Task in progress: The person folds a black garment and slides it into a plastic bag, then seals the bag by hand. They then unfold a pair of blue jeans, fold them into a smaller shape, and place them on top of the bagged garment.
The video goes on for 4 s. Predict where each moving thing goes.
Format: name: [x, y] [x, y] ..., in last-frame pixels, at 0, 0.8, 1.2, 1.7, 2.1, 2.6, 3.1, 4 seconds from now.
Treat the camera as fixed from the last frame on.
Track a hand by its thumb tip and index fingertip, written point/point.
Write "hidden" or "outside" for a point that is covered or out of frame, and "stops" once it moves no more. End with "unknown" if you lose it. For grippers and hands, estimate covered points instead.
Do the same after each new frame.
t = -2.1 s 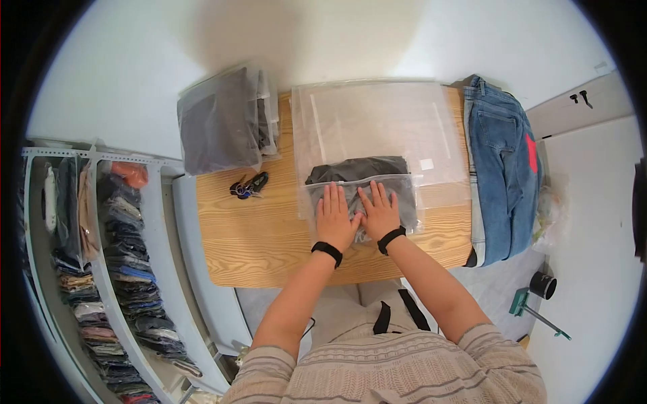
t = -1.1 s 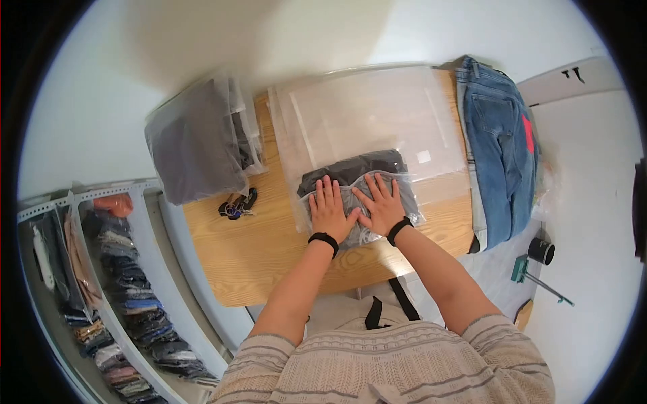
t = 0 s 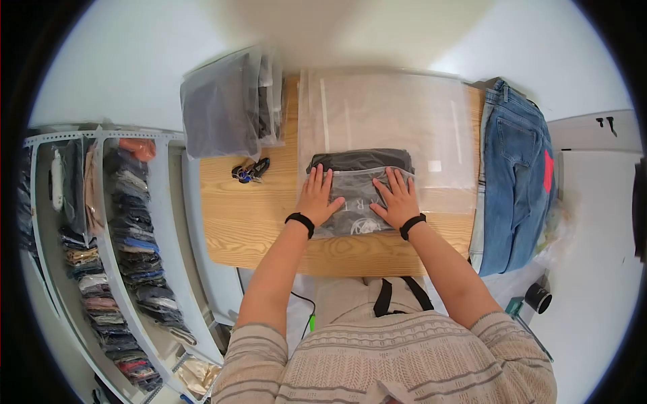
black garment in clear plastic bag: [359, 193] [358, 193] [355, 193] [360, 192] [369, 190] [354, 241] [346, 240] [343, 232]
left hand: [341, 198]/[329, 171] [307, 176]/[301, 175] [315, 233]/[317, 217] [318, 231]/[319, 211] [300, 199]/[303, 185] [289, 236]/[294, 233] [292, 248]/[287, 231] [304, 263]/[303, 246]
right hand: [373, 205]/[376, 180] [372, 205]/[376, 180] [379, 207]/[378, 183] [411, 227]/[405, 207] [432, 203]/[431, 192] [412, 249]/[408, 239] [389, 259]/[389, 236] [383, 257]/[383, 243]

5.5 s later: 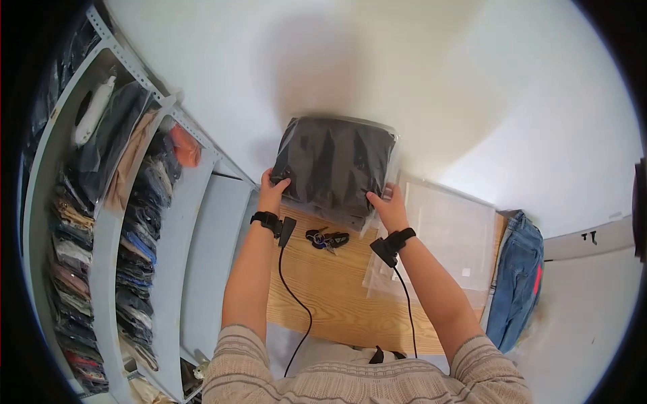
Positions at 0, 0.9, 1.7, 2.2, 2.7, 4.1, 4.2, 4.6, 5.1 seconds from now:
black garment in clear plastic bag: [334, 165] [340, 165] [335, 173] [336, 166] [335, 160] [337, 151] stops
wooden chair with green seat: hidden hidden hidden hidden hidden outside outside [359, 403] outside
left hand: [288, 178]/[276, 168] [298, 212]/[302, 212] [307, 224]/[309, 222] [328, 211]/[328, 206] [328, 204]/[324, 199] [370, 290]/[372, 290] [379, 300]/[380, 300] [380, 311]/[372, 318] [369, 303]/[363, 311]
right hand: [368, 194]/[380, 187] [378, 181]/[386, 177] [379, 190]/[385, 186] [384, 184]/[392, 178] [355, 226]/[355, 195] [458, 348]/[456, 347] [446, 362]/[443, 360] [374, 389]/[372, 387] [341, 384]/[340, 384]

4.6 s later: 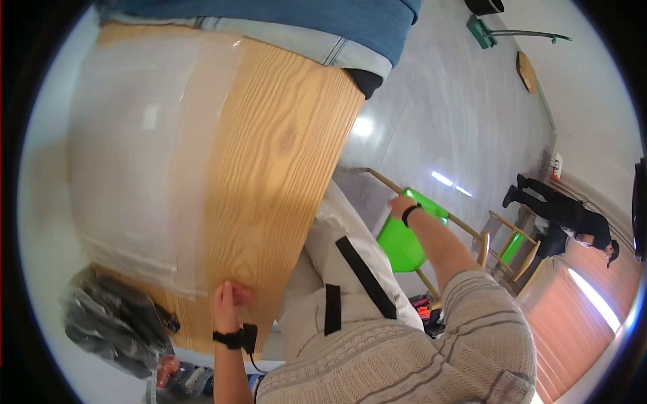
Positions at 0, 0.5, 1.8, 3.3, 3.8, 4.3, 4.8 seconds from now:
blue jeans with red pocket patch: [303, 18] [303, 18] [303, 18] outside outside outside [317, 10]
left hand: [228, 282]/[240, 289] [219, 294]/[229, 305] [227, 287]/[238, 277] [253, 307]/[256, 296] [256, 304]/[258, 295] [258, 303]/[256, 294] [273, 346]/[254, 337]
right hand: [395, 210]/[391, 209] [381, 225]/[381, 222] [464, 17]/[456, 15] outside outside unknown

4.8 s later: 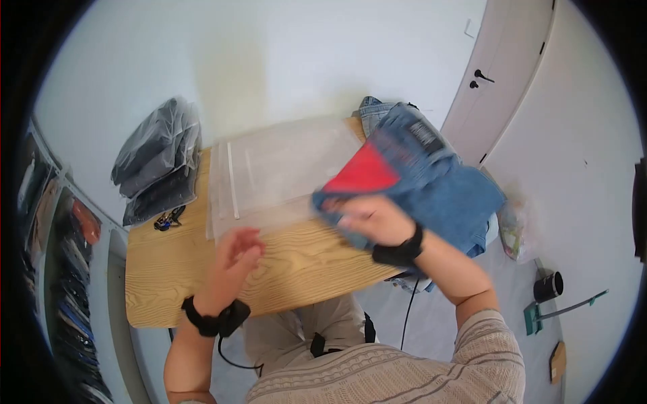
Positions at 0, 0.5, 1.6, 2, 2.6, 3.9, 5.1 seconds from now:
blue jeans with red pocket patch: [425, 190] [415, 218] [355, 220] [331, 254] [339, 253] [288, 221] [316, 249]
left hand: [255, 249]/[258, 234] [383, 212]/[384, 175] [220, 149]/[232, 117] [195, 200]/[200, 191] [265, 198]/[261, 180] [184, 288]/[180, 275] [167, 304]/[155, 291]
right hand: [343, 222]/[337, 217] [417, 251]/[415, 239] [501, 251]/[502, 239] [461, 244]/[464, 235] [492, 255]/[491, 256] [421, 185]/[418, 176] [435, 180]/[440, 175]

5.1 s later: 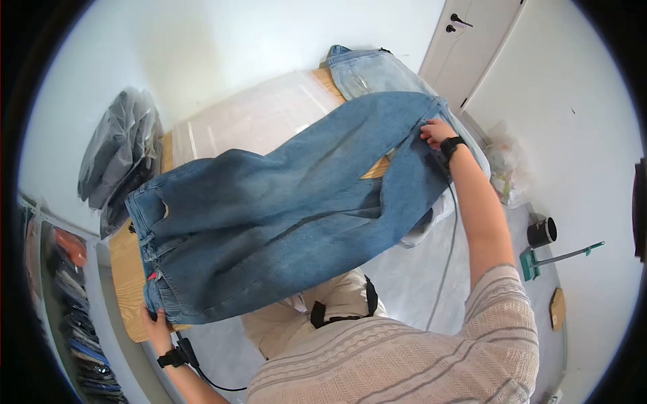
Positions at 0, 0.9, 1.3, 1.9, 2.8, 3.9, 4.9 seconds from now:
blue jeans with red pocket patch: [298, 217] [312, 213] [315, 212] [297, 218] [310, 215] [284, 210] [284, 210]
left hand: [159, 310]/[145, 299] [157, 314]/[152, 301] [157, 314]/[153, 301] [111, 240]/[106, 219] [187, 179]/[186, 173] [122, 254]/[124, 248] [134, 308]/[124, 296]
right hand: [420, 126]/[424, 121] [485, 176]/[479, 181] [481, 153]/[481, 148] [432, 89]/[436, 96] [433, 112]/[429, 100] [378, 188]/[365, 175] [367, 244]/[360, 223]

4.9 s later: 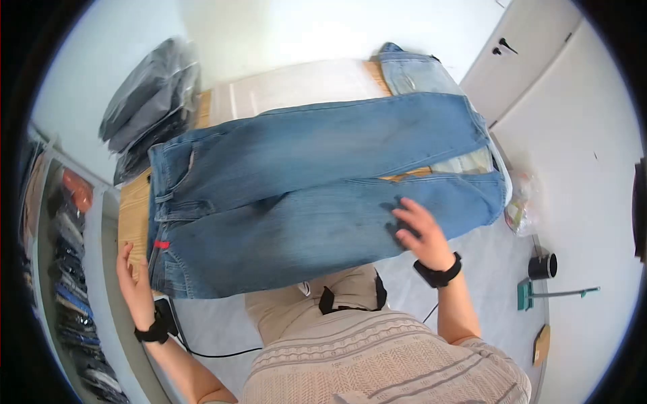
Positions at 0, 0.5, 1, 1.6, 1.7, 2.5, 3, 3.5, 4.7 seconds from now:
blue jeans with red pocket patch: [318, 192] [333, 189] [331, 192] [323, 190] [322, 191] [313, 202] [313, 203] [316, 198] [319, 195]
left hand: [139, 261]/[130, 247] [298, 237]/[300, 222] [306, 255]/[310, 231] [312, 209]/[312, 195] [315, 213]/[314, 200] [208, 141]/[206, 139] [206, 144]/[203, 141] [201, 129]/[198, 120] [250, 263]/[228, 243]
right hand: [401, 235]/[399, 213] [504, 183]/[502, 182] [502, 163]/[497, 167] [408, 116]/[401, 119] [362, 108]/[353, 114] [342, 112]/[344, 107] [341, 89]/[344, 89] [359, 99]/[357, 94] [461, 97]/[466, 91]

